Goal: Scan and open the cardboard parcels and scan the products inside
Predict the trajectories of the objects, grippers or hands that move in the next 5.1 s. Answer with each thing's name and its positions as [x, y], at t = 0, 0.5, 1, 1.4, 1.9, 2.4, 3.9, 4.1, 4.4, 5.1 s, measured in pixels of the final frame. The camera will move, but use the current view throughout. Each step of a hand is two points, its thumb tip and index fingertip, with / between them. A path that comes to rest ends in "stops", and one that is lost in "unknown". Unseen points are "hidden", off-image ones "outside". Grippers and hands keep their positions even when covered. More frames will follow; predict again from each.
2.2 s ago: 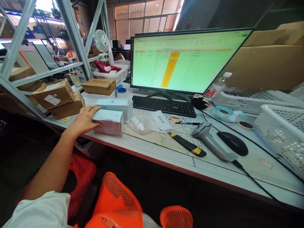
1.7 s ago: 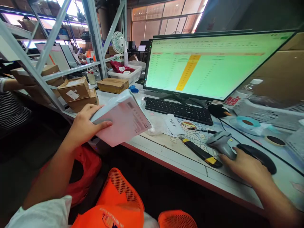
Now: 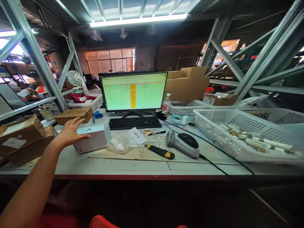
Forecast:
white product box: [93, 138] [87, 130] [117, 143] [130, 141] [116, 135] [119, 131] hidden hidden hidden hidden
gray barcode scanner: [181, 144] [181, 144] [181, 144] [181, 144] [175, 141] [167, 153] [183, 148] stops
clear plastic bag of white items: [119, 145] [119, 145] [119, 145] [119, 145] [119, 145] [119, 145] [119, 145] [127, 141] [112, 139] [107, 136]
left hand: [92, 135]/[85, 121] [80, 135]/[74, 125] [104, 155]/[105, 150] [115, 154]/[115, 150] [111, 155]/[104, 148] [118, 153]/[107, 146] unknown

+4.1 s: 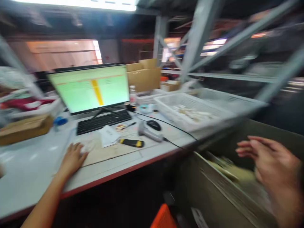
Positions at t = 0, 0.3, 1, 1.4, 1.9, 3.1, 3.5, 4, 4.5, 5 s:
clear plastic bag of white items: [87, 146] [78, 147] [64, 148] stops
left hand: [83, 153]/[80, 148] [69, 156]/[70, 145] [113, 134]/[112, 128] [106, 133]/[105, 130] [94, 130]/[88, 126] [92, 129]/[87, 126] unknown
right hand: [244, 134]/[240, 133] [150, 121]/[152, 119] [148, 129]/[150, 119] [149, 126]/[148, 120] [149, 126]/[148, 120] [151, 125]/[150, 120] stops

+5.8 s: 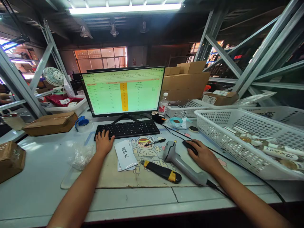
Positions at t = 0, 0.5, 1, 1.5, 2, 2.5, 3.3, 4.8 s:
left hand: [113, 136]/[107, 131] [113, 135]/[108, 130] [152, 140]/[146, 140] [138, 129]/[134, 131] [109, 136]/[104, 131] [110, 136]/[106, 131] stops

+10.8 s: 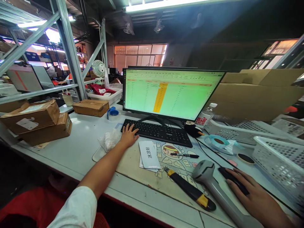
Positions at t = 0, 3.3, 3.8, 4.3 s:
black computer mouse: [233, 181] [240, 188] stops

